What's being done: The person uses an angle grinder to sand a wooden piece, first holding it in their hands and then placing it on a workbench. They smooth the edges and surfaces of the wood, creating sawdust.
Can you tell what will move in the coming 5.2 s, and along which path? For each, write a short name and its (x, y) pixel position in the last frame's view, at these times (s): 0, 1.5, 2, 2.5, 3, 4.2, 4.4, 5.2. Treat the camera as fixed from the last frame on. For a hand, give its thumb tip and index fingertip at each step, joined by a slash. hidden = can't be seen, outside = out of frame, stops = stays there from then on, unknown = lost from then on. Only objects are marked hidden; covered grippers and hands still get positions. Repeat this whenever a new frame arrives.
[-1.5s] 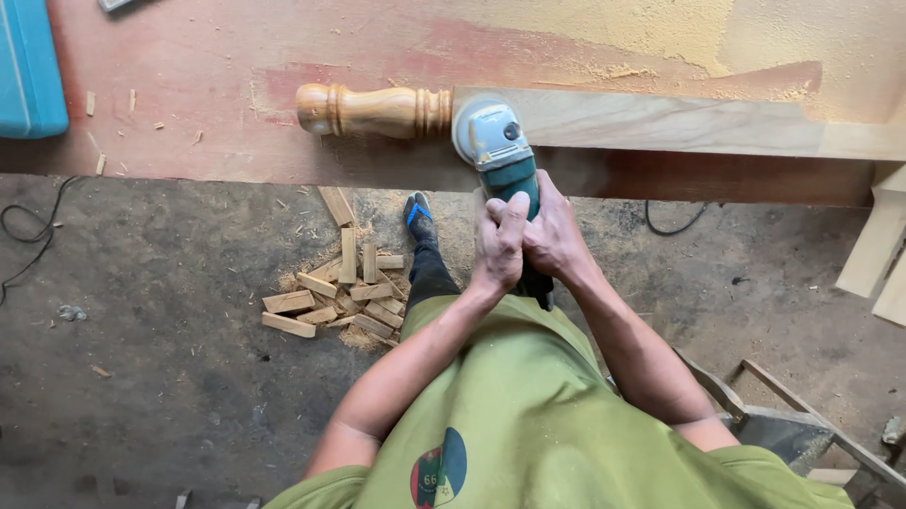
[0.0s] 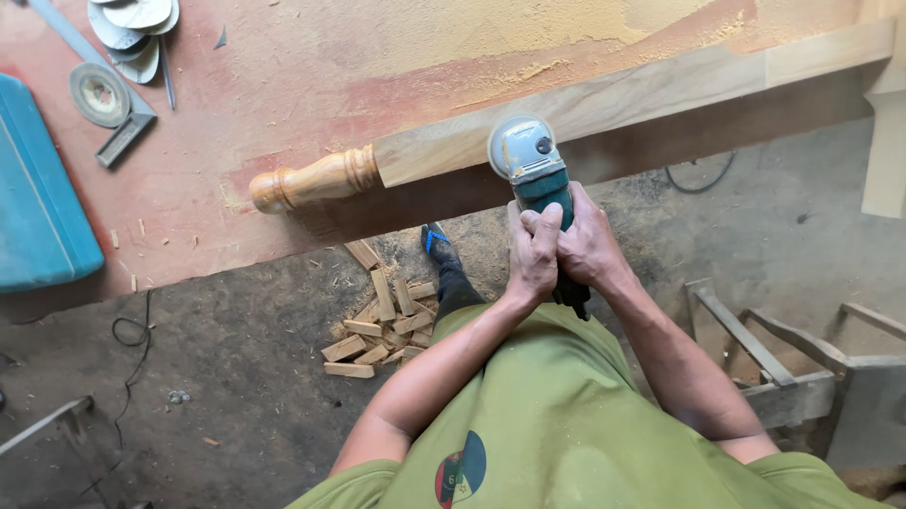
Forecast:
teal and silver angle grinder: (541, 191) (534, 181) (454, 195) (408, 207) (448, 206) (564, 183) (537, 184) (426, 193)
left hand: (555, 205)/(542, 211) (556, 184)/(546, 190) (468, 207)/(467, 211) (422, 213)/(425, 217) (464, 213)/(466, 221) (575, 197)/(559, 204) (547, 196)/(534, 203) (438, 205)/(438, 204)
right hand: (531, 214)/(546, 202) (525, 202)/(539, 187) (444, 221)/(462, 204) (396, 234)/(417, 215) (438, 234)/(455, 212) (550, 201)/(565, 192) (524, 204)/(539, 189) (418, 219)/(439, 200)

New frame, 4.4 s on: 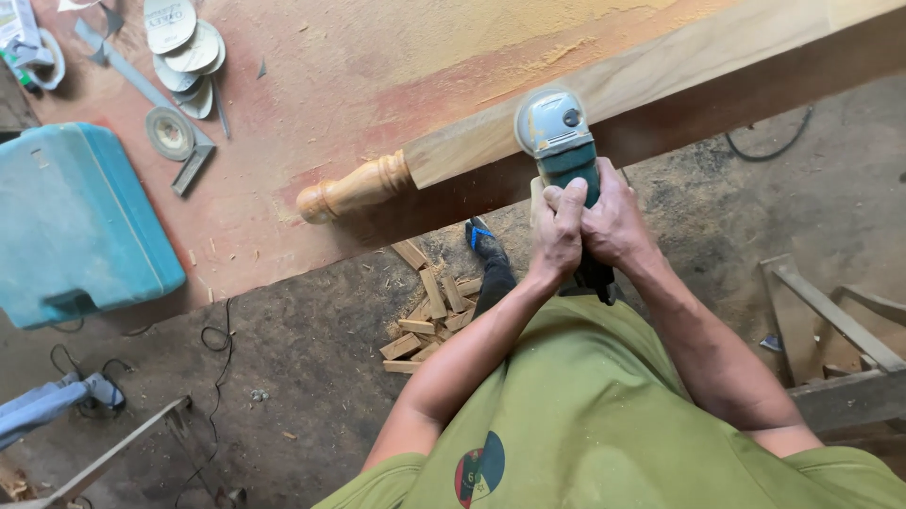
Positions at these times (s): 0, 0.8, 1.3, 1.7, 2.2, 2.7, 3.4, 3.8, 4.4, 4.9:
teal and silver angle grinder: (568, 168) (456, 189) (537, 157) (613, 129) (690, 100) (794, 69) outside outside (806, 141) (599, 155)
wooden furniture leg with turned end: (616, 85) (616, 85) (616, 85) (616, 85) (616, 85) (616, 85) (616, 85) (581, 97) (553, 123) (564, 123)
left hand: (579, 180)/(567, 188) (469, 200)/(470, 199) (550, 164)/(543, 166) (631, 139)/(591, 137) (708, 110)/(685, 120) (812, 82)/(779, 101) (885, 58)/(835, 43) (533, 130)/(546, 90) (510, 155)/(524, 117) (617, 167)/(596, 152)
right hand: (555, 190)/(571, 173) (449, 215)/(469, 195) (530, 182)/(545, 164) (606, 154)/(619, 139) (690, 122)/(695, 111) (791, 92)/(794, 86) (892, 58)/(898, 56) outside (767, 148)/(780, 141) (586, 174)/(602, 162)

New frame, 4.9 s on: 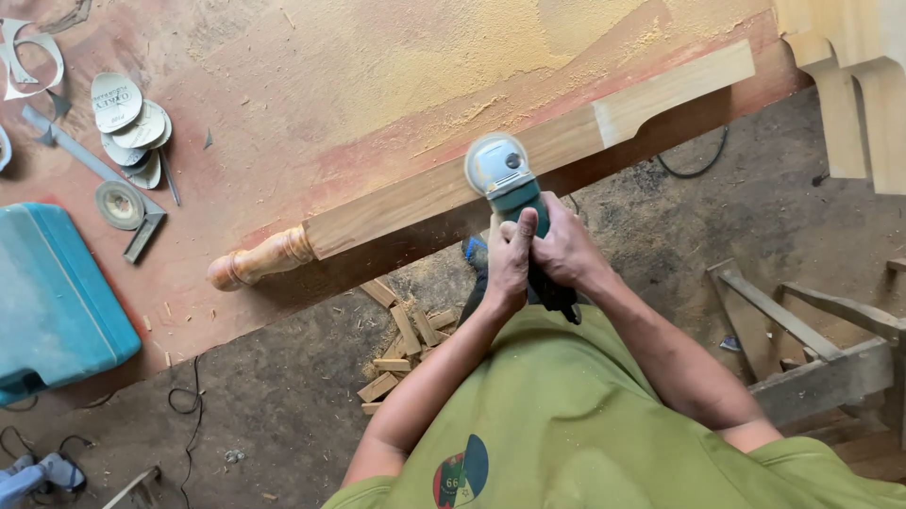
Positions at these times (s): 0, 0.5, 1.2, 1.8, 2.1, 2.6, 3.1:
teal and silver angle grinder: (515, 202) (547, 189) (602, 176) (564, 206) (591, 203) (702, 180) (761, 104)
left hand: (531, 212)/(517, 197) (569, 196)/(559, 201) (621, 182)/(605, 192) (577, 214)/(565, 212) (611, 219)/(595, 219) (719, 206)/(696, 203) (772, 235)/(748, 181)
right hand: (502, 221)/(519, 208) (539, 213)/(551, 199) (597, 196)/(605, 190) (563, 235)/(571, 215) (581, 236)/(590, 218) (698, 211)/(691, 194) (753, 89)/(733, 102)

